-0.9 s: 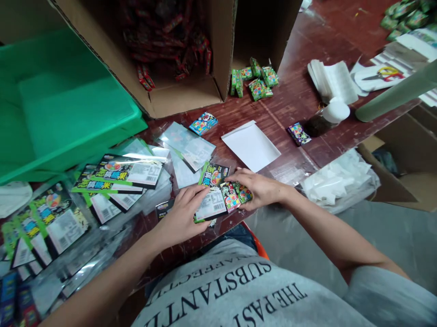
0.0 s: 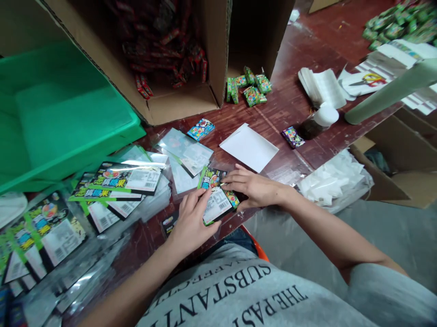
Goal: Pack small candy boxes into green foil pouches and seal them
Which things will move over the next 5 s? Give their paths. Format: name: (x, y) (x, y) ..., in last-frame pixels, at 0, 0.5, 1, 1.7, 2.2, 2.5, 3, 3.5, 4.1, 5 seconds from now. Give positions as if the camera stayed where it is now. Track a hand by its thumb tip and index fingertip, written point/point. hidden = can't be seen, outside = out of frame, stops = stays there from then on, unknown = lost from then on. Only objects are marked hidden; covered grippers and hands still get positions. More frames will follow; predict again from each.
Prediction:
green and black foil pouch: (214, 206) (211, 221) (198, 218) (199, 220) (201, 211) (200, 209) (203, 209) (203, 201) stops
small green candy boxes: (231, 197) (215, 189) hidden hidden hidden hidden hidden hidden hidden hidden
white sticker label sheet: (249, 147) (249, 147) (249, 147) (249, 147) (249, 147) (249, 147) (256, 139) (231, 157) (230, 157) (237, 161)
left hand: (214, 219)/(212, 189) (206, 200)/(198, 183) (194, 200)/(190, 195) (197, 191)/(197, 192) (197, 192)/(199, 190) (196, 190)/(198, 193) (201, 183)/(201, 186) (216, 140)/(214, 138) (218, 126)/(218, 134) (212, 154)/(210, 143)
right hand: (238, 208)/(221, 189) (223, 199)/(216, 186) (214, 197)/(217, 181) (208, 192)/(210, 191) (209, 182)/(211, 186) (211, 184)/(213, 190) (225, 144)/(225, 146) (256, 114)/(240, 114) (244, 124)/(246, 136) (251, 131)/(256, 107)

